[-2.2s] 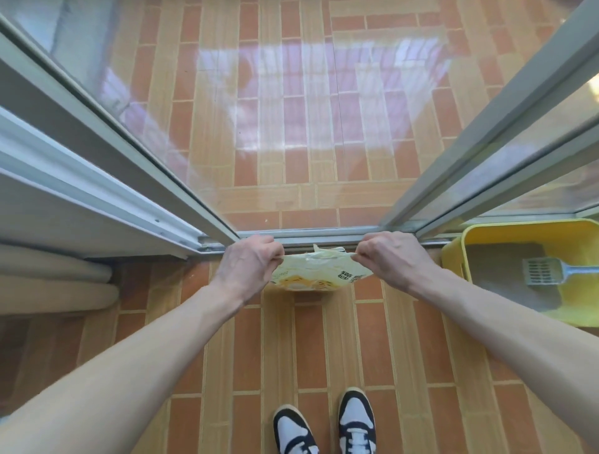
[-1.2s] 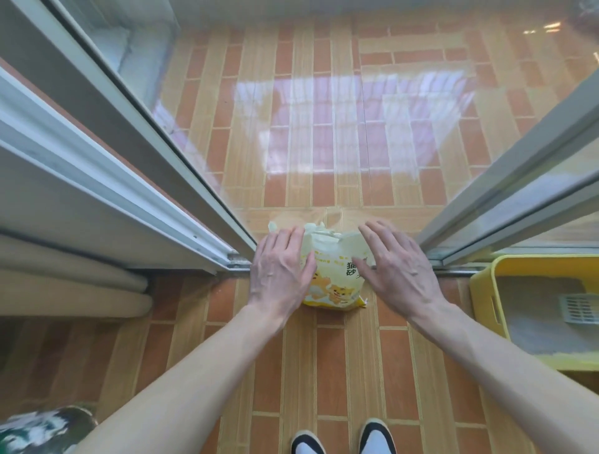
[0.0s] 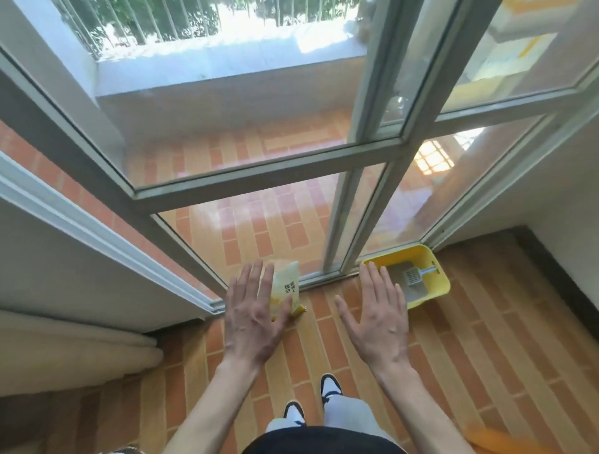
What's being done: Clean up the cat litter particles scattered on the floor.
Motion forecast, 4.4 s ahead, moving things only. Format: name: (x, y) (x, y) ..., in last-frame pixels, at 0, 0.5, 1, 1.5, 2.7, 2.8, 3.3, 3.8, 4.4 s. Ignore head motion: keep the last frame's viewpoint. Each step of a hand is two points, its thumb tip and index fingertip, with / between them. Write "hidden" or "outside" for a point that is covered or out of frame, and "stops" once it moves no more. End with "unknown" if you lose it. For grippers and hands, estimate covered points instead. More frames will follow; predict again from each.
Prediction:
left hand: (287, 295)/(267, 266) (405, 330)/(393, 292) (581, 392)/(556, 338) outside outside outside outside outside outside
right hand: (340, 296)/(366, 266) (465, 359)/(514, 345) outside outside outside outside outside outside outside

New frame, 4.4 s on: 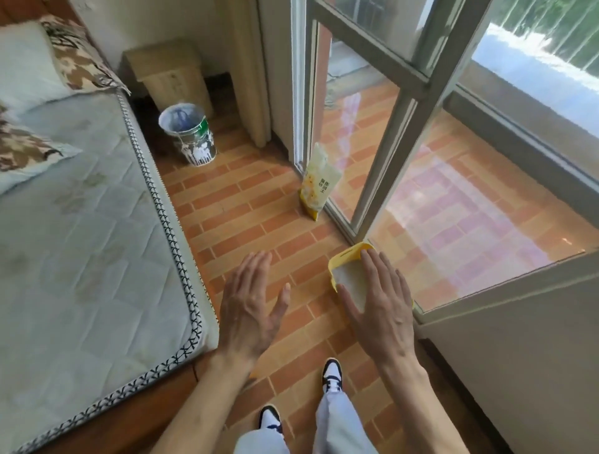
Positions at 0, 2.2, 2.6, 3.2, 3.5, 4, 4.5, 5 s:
left hand: (286, 284)/(269, 255) (301, 303)/(297, 295) (292, 301)/(294, 296) (286, 303)/(293, 299) (287, 305)/(295, 301) (290, 308)/(298, 303) (280, 312)/(288, 305) (276, 313)/(283, 306)
right hand: (343, 284)/(367, 251) (316, 301)/(318, 292) (315, 299)/(320, 299) (320, 296)/(321, 298) (301, 312)/(304, 314) (295, 315)/(300, 317) (310, 302)/(312, 302) (315, 302)/(314, 302)

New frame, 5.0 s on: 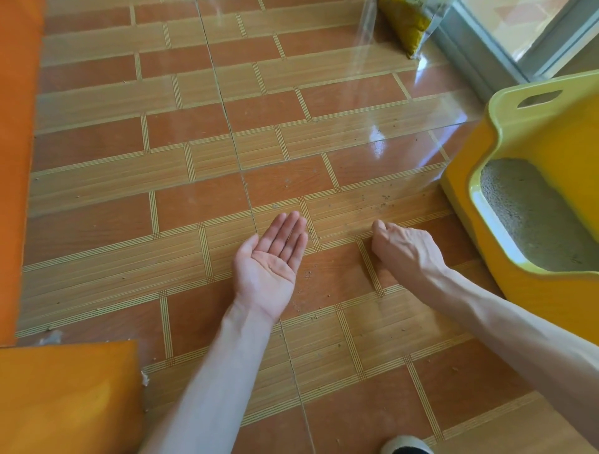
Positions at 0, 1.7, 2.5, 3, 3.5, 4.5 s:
left hand: (265, 236)/(292, 220) (343, 225)/(371, 214) (341, 230)/(366, 219) unknown
right hand: (392, 236)/(385, 238) (413, 220)/(435, 223) (390, 231)/(403, 246) unknown

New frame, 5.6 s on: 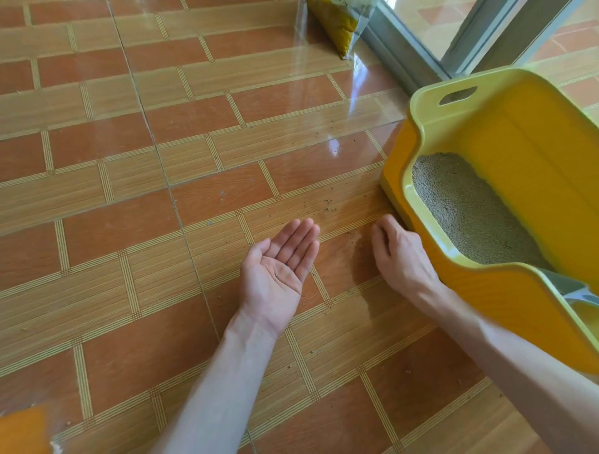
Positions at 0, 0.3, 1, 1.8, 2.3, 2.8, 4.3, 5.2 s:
right hand: (376, 228)/(381, 238) (350, 240)/(373, 240) (360, 247)/(365, 260) (282, 262)/(296, 274) (346, 255)/(366, 257) (366, 255)/(365, 252) (344, 237)/(364, 237) (357, 225)/(363, 236)

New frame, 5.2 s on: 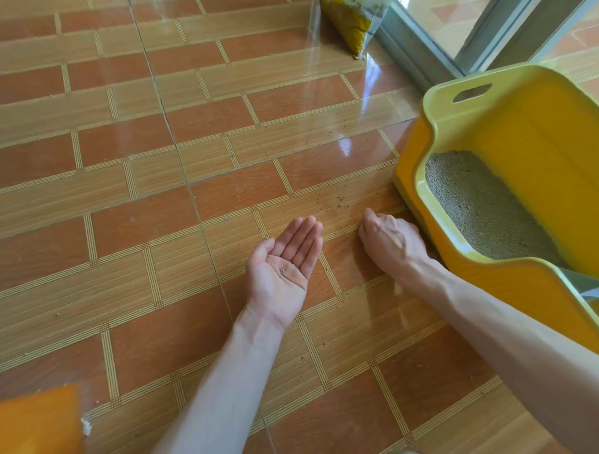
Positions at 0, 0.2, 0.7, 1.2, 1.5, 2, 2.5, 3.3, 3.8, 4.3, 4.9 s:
right hand: (369, 221)/(375, 232) (356, 218)/(369, 226) (388, 224)/(380, 221) (382, 232)/(374, 226) (379, 230)/(373, 219) (377, 225)/(372, 235) (359, 225)/(371, 237) unknown

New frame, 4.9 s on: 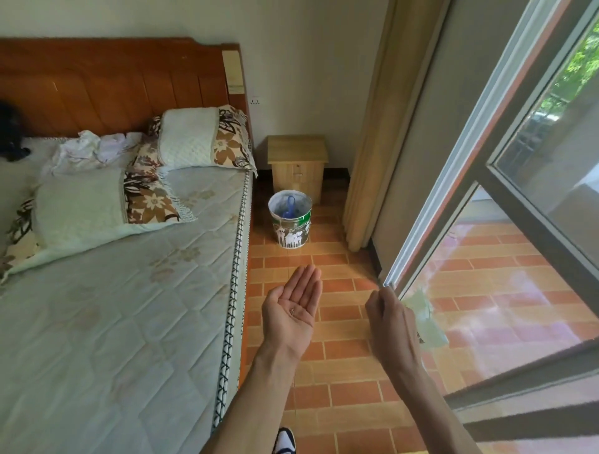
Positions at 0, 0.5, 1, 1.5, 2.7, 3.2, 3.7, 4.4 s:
small bunch of gray litter granules: (293, 311) (271, 229) (285, 181) (286, 147) (274, 160) hidden hidden hidden
left hand: (288, 286)/(309, 272) (268, 211)/(286, 202) (282, 168)/(296, 162) (284, 137)/(295, 130) (272, 154)/(279, 151) (274, 174)/(281, 173) (279, 175)/(282, 177) (284, 171)/(284, 173)
right hand: (377, 296)/(379, 313) (337, 204)/(336, 217) (330, 152)/(330, 155) (325, 131)/(326, 134) (301, 153)/(301, 153) (300, 173)/(301, 174) stops

